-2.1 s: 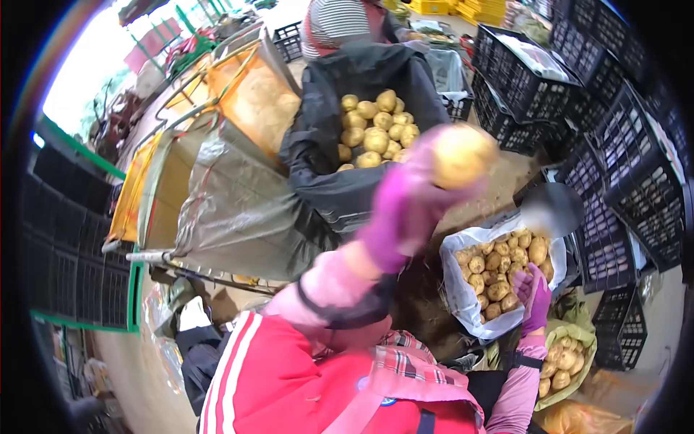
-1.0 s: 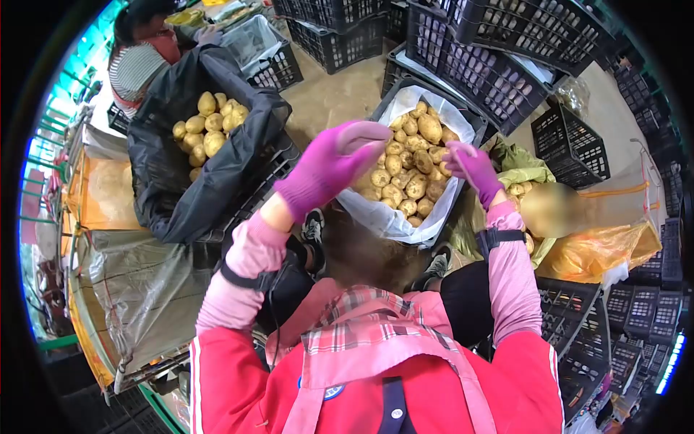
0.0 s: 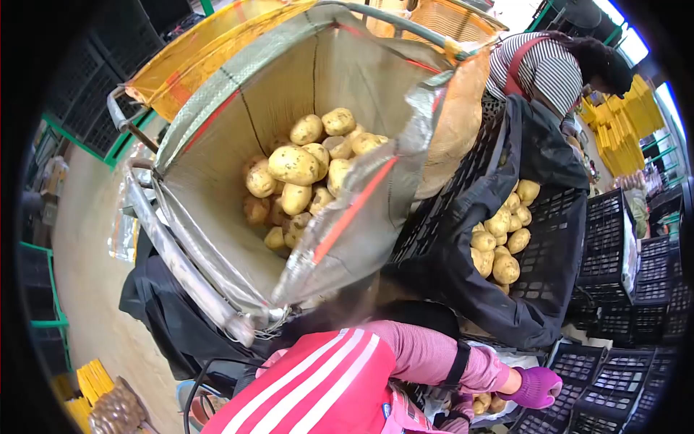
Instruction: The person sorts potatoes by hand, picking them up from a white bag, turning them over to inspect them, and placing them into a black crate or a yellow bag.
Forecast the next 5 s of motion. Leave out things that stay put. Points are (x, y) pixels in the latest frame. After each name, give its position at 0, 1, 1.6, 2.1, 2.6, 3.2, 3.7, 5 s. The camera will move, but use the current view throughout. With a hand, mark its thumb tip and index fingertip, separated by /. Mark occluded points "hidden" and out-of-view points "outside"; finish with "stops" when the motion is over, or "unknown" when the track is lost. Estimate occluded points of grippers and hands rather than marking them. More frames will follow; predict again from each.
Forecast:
left hand: (548, 401)/(550, 397) (536, 374)/(540, 368) (547, 401)/(530, 405) (553, 408)/(551, 399) (554, 406)/(551, 397) (553, 398)/(550, 392) (547, 424)/(562, 398) (554, 402)/(553, 397)
right hand: (462, 374)/(460, 374) (535, 403)/(554, 394) (531, 426)/(549, 413) (539, 428)/(553, 411) (541, 426)/(554, 413) (536, 424)/(553, 410) (533, 423)/(552, 407) (536, 425)/(556, 415)

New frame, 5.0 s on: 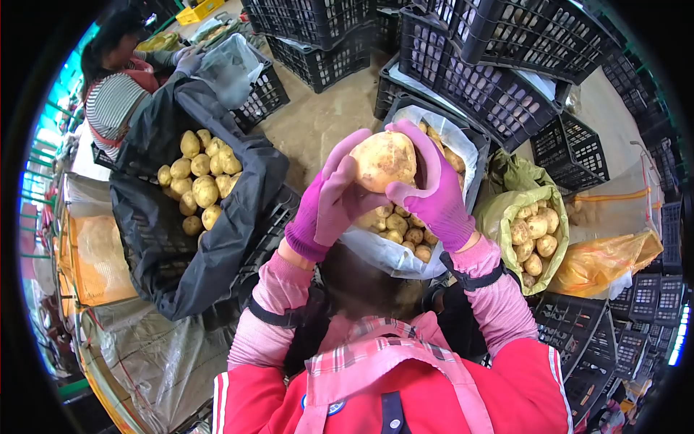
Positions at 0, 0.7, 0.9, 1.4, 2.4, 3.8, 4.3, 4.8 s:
large yellow potato: (383, 162) (185, 165) (217, 180) stops
left hand: (344, 153)/(367, 134) (171, 187)/(151, 183) (149, 210)/(134, 208) (300, 182)/(299, 150) (327, 173)/(331, 154) (368, 176)/(379, 178) (365, 168)/(374, 164) (380, 181)/(383, 163)
right hand: (384, 188)/(400, 126) (422, 147)/(408, 135) (408, 151)/(396, 144) (397, 238)/(399, 229) (398, 248)/(404, 234) (387, 193)/(392, 145) (393, 194)/(390, 147) (394, 182)/(389, 154)

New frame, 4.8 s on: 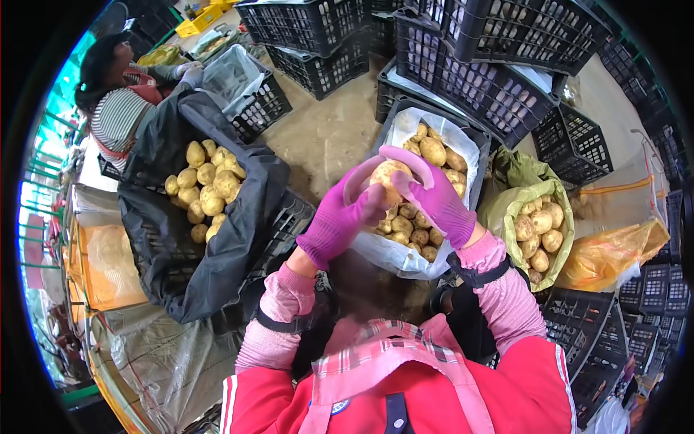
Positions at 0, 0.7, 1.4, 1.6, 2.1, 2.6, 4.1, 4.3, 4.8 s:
small yellow potato: (390, 182) (385, 172) (382, 172) (343, 164) (92, 365) hidden hidden hidden hidden
left hand: (376, 180)/(380, 163) (355, 165)/(382, 175) (364, 181)/(370, 144) (320, 176)/(326, 139) (105, 362)/(91, 359) (110, 343)/(103, 309) (366, 173)/(369, 158) (371, 176)/(374, 162) (377, 184)/(380, 167)
right hand: (389, 181)/(385, 154) (393, 191)/(391, 146) (414, 158)/(400, 146) (411, 156)/(400, 151) (404, 170)/(397, 166) (410, 182)/(403, 175) (391, 240)/(400, 214) (396, 238)/(402, 210) (388, 232)/(396, 211)

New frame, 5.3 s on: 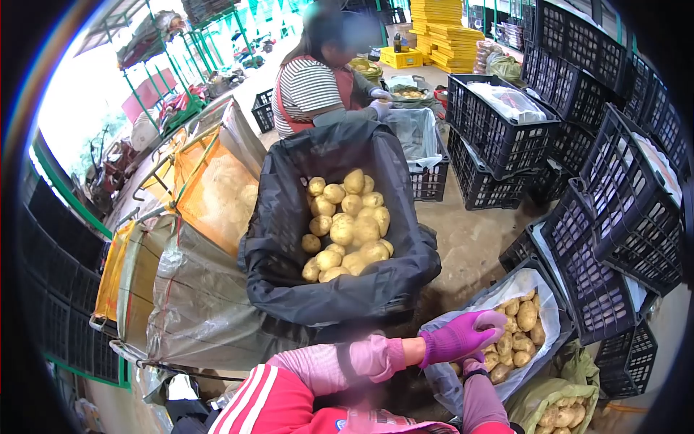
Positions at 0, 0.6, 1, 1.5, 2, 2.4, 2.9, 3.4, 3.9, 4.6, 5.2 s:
large oval potato: hidden hidden (509, 306) (489, 311) (491, 308) (490, 307) (491, 307) (490, 305) (494, 304) (493, 302) (504, 306)
left hand: (499, 335)/(504, 323) (493, 319)/(500, 307) (491, 304)/(495, 306) (494, 294)/(509, 324) (497, 306)/(503, 304) (500, 329)/(503, 295) (501, 330)/(508, 295) (492, 295)/(503, 314) (497, 308)/(511, 291) (495, 309)/(510, 292) (501, 325)/(505, 283)
right hand: (451, 357)/(466, 346) (462, 346)/(473, 338) (525, 310)/(525, 301) (510, 336)/(528, 308) (514, 336)/(525, 302) (527, 334)/(524, 306) (513, 332)/(513, 305) (498, 335)/(524, 302) (513, 338)/(534, 301) (508, 334)/(531, 304) (534, 325)/(524, 311)

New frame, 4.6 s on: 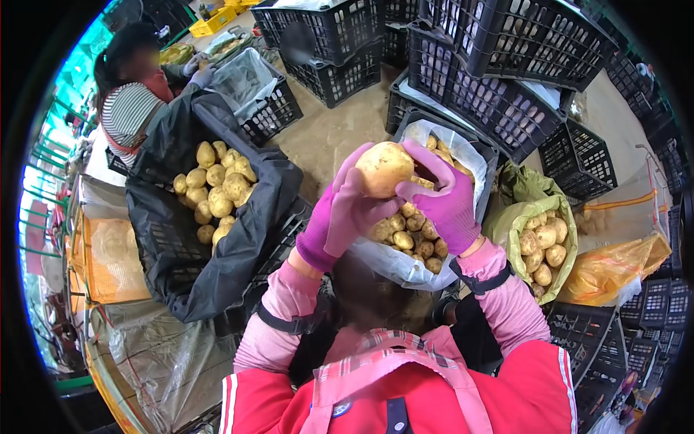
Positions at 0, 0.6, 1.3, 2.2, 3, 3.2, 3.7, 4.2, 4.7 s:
large oval potato: (384, 169) (395, 165) (225, 213) stops
large dirt-speckled potato: hidden hidden hidden hidden (409, 160) (379, 176) (384, 178) (375, 184) (381, 181)
left hand: (355, 172)/(374, 147) (372, 184)/(356, 142) (254, 162)/(271, 143) (351, 165)/(361, 160) (376, 182)/(369, 165) (384, 189)/(359, 163) (382, 187)/(362, 155) (381, 205)/(355, 168) (362, 180)/(371, 170)
right hand: (399, 188)/(406, 145) (421, 163)/(405, 156) (398, 193)/(400, 181) (432, 210)/(440, 186) (411, 165)/(411, 149) (391, 188)/(388, 159) (384, 201)/(392, 154) (380, 206)/(385, 159) (386, 194)/(396, 151)

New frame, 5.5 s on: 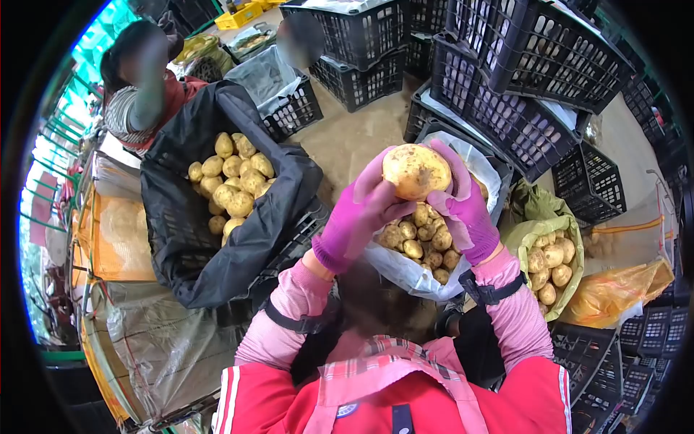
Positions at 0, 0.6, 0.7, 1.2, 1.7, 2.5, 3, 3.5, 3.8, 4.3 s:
large dirt-speckled potato: (416, 171) (409, 180) (409, 179) (411, 182) (406, 193) (413, 189) (411, 181) (416, 185) stops
left hand: (401, 184)/(402, 152) (378, 173)/(386, 157) (378, 175)/(385, 157) (381, 178)/(391, 158) (386, 176)/(396, 170) (382, 174)/(403, 178) (374, 170)/(388, 152) (400, 190)/(397, 158) (408, 203)/(399, 158) (398, 189)/(396, 159)
right hand: (430, 193)/(432, 144) (427, 198)/(423, 154) (431, 197)/(421, 157) (426, 203)/(426, 158) (413, 219)/(420, 163) (415, 210)/(426, 157) (417, 211)/(429, 155) (427, 189)/(429, 157) (427, 184)/(422, 163) (423, 197)/(424, 159)

